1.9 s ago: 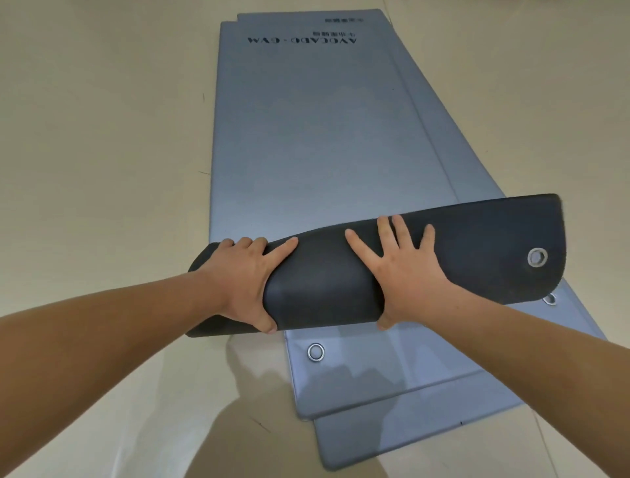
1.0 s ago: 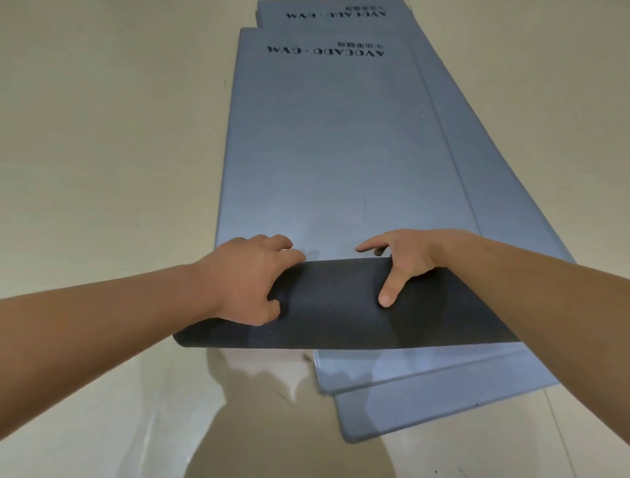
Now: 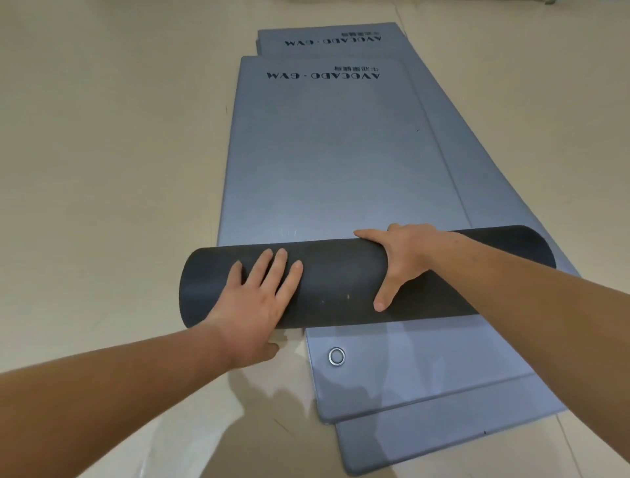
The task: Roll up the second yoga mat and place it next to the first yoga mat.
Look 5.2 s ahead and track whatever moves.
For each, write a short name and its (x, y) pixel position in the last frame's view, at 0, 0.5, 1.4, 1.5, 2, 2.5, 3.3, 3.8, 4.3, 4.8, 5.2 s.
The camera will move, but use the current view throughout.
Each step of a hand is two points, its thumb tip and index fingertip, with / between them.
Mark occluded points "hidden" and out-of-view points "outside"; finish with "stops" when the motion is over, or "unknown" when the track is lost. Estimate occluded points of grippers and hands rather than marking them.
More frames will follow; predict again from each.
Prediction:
grey and black yoga mat: (345, 237) (341, 225) (349, 259) (346, 256) (344, 239) (347, 272) (333, 260) (335, 252) (339, 278) (328, 259) (323, 243)
left hand: (286, 337)/(297, 257) (283, 310)/(295, 242) (296, 303)/(296, 241) (302, 305)/(295, 253) (279, 316)/(290, 243) (279, 340)/(294, 294) (292, 373)/(297, 261) (281, 322)/(298, 251) (267, 326)/(285, 287) (296, 336)/(276, 272) (281, 309)/(267, 249)
right hand: (373, 315)/(354, 231) (370, 307)/(356, 222) (373, 349)/(349, 245) (374, 331)/(347, 238) (371, 324)/(355, 220) (404, 341)/(370, 268) (355, 322)/(330, 236) (361, 320)/(329, 233) (368, 341)/(326, 252) (343, 307)/(304, 219) (329, 305)/(309, 214)

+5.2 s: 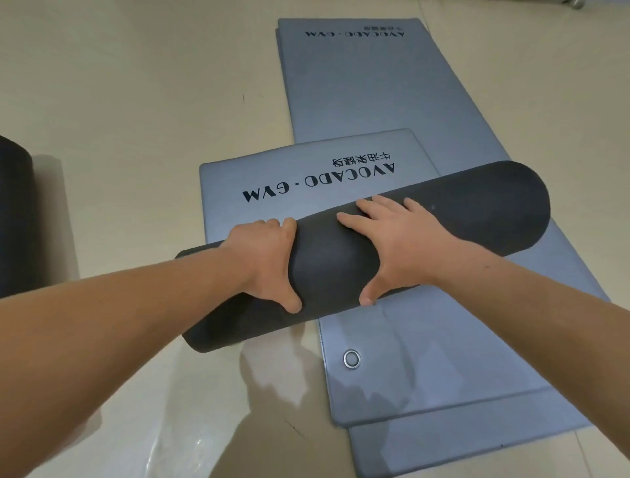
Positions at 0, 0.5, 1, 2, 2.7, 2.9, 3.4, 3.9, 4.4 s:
grey and black yoga mat: (349, 241) (359, 311) (366, 291) (356, 275) (331, 243) (336, 245) (269, 257) (195, 246) (132, 236)
left hand: (303, 308)/(288, 244) (305, 362)/(304, 308) (299, 295)/(282, 250) (285, 317)/(292, 283) (267, 312)/(261, 242) (273, 313)/(265, 246) (225, 325)/(214, 283) (191, 294)/(154, 246) (76, 282)/(75, 244)
right hand: (355, 307)/(336, 211) (388, 354)/(345, 261) (369, 335)/(333, 237) (367, 326)/(336, 218) (339, 223)/(410, 174) (356, 235)/(351, 268) (279, 217)/(315, 209) (182, 221)/(205, 185) (108, 231)/(183, 188)

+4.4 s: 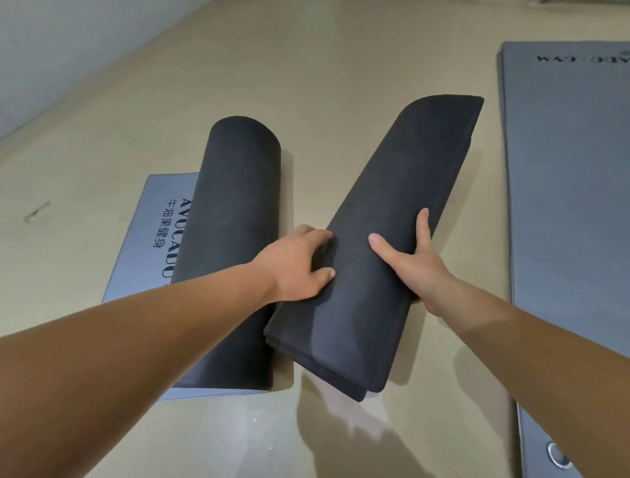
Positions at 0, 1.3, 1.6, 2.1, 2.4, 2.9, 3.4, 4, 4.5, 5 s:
grey and black yoga mat: (379, 241) (242, 266) (253, 268) (206, 274) (187, 273) (157, 272) (122, 273) (128, 273) (100, 278) (102, 278)
rolled black and grey yoga mat: (224, 251) (165, 259) (158, 260) (114, 262) (113, 259) (87, 263) (75, 264) (51, 268) (37, 269) (44, 270)
left hand: (333, 268)/(331, 235) (183, 283)/(188, 248) (202, 271)/(188, 265) (137, 287)/(82, 268) (135, 284)/(73, 260) (103, 289)/(45, 277) (76, 293)/(38, 294) (59, 326)/(34, 295) (54, 308)/(21, 287) (60, 314)/(19, 300)
right hand: (370, 234)/(424, 208) (203, 241)/(233, 220) (278, 229)/(276, 191) (196, 239)/(205, 223) (216, 230)/(209, 214) (162, 245)/(207, 204) (123, 295)/(134, 244) (105, 309)/(120, 262) (108, 259)/(128, 229) (107, 302)/(128, 274)

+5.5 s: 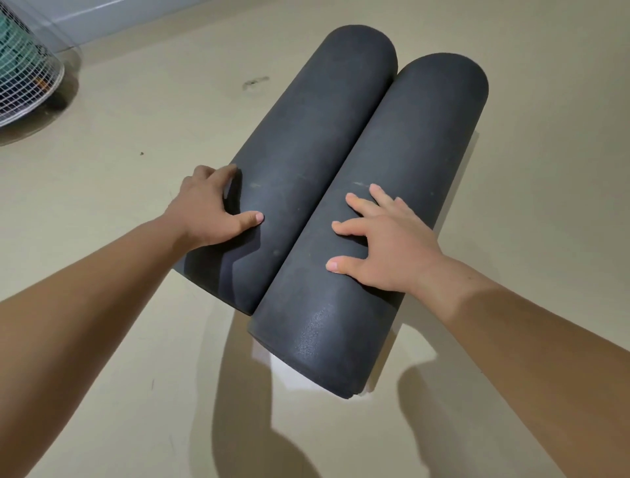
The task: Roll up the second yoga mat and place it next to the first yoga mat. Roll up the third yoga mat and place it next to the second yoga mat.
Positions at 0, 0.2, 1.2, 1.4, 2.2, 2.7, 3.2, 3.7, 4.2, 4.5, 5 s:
grey and black yoga mat: (374, 225) (372, 224) (357, 222) (361, 223) outside stops
rolled black and grey yoga mat: (292, 169) (292, 167) (267, 160) (270, 161) (318, 195) hidden hidden hidden hidden hidden hidden
left hand: (264, 215)/(235, 173) (264, 211)/(237, 178) (278, 221)/(257, 180) (262, 218)/(224, 172) (605, 392)/(585, 360) outside outside outside outside outside outside
right hand: (323, 260)/(327, 223) (314, 258)/(319, 225) (340, 233)/(364, 194) (357, 244)/(374, 206) (603, 429)/(589, 390) outside outside outside outside unknown

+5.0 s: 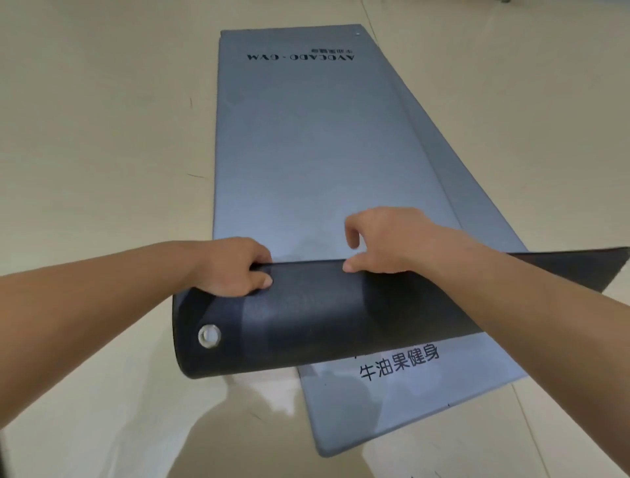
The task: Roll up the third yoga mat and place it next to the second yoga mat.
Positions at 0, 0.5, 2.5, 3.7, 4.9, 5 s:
grey and black yoga mat: (330, 212) (333, 208) (333, 260) (343, 265) (339, 236) (341, 240)
left hand: (271, 279)/(264, 283) (279, 271)/(278, 221) (252, 364)/(271, 323) (290, 352)/(314, 296) (286, 318)/(296, 257) (286, 317)/(295, 263)
right hand: (343, 267)/(354, 245) (349, 327)/(318, 229) (396, 365)/(349, 316) (391, 370)/(359, 299) (363, 330)/(341, 235) (363, 334)/(342, 243)

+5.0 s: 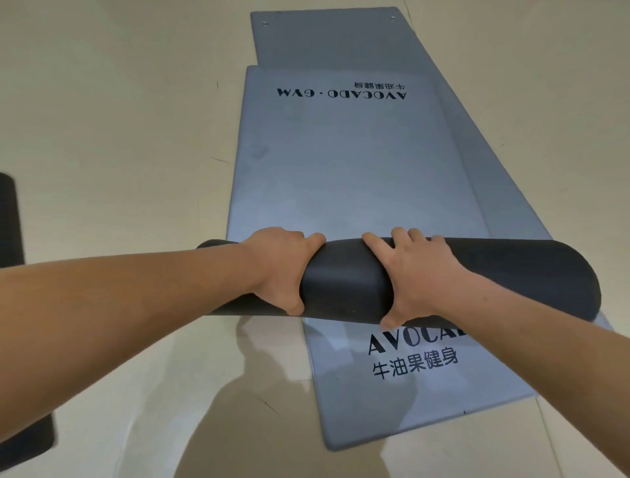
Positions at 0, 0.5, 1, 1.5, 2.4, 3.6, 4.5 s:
grey and black yoga mat: (364, 232) (350, 263) (346, 234) (346, 250) (337, 225) (329, 220) (329, 240)
left hand: (301, 308)/(314, 253) (298, 347)/(309, 281) (301, 326)/(309, 241) (314, 323)/(317, 267) (306, 320)/(298, 224) (292, 287)/(280, 236) (282, 316)/(263, 228)
right hand: (380, 332)/(364, 235) (389, 333)/(345, 257) (340, 274)/(343, 219) (386, 316)/(353, 239) (339, 224)/(353, 203) (355, 268)/(334, 201) (318, 261)/(303, 186)

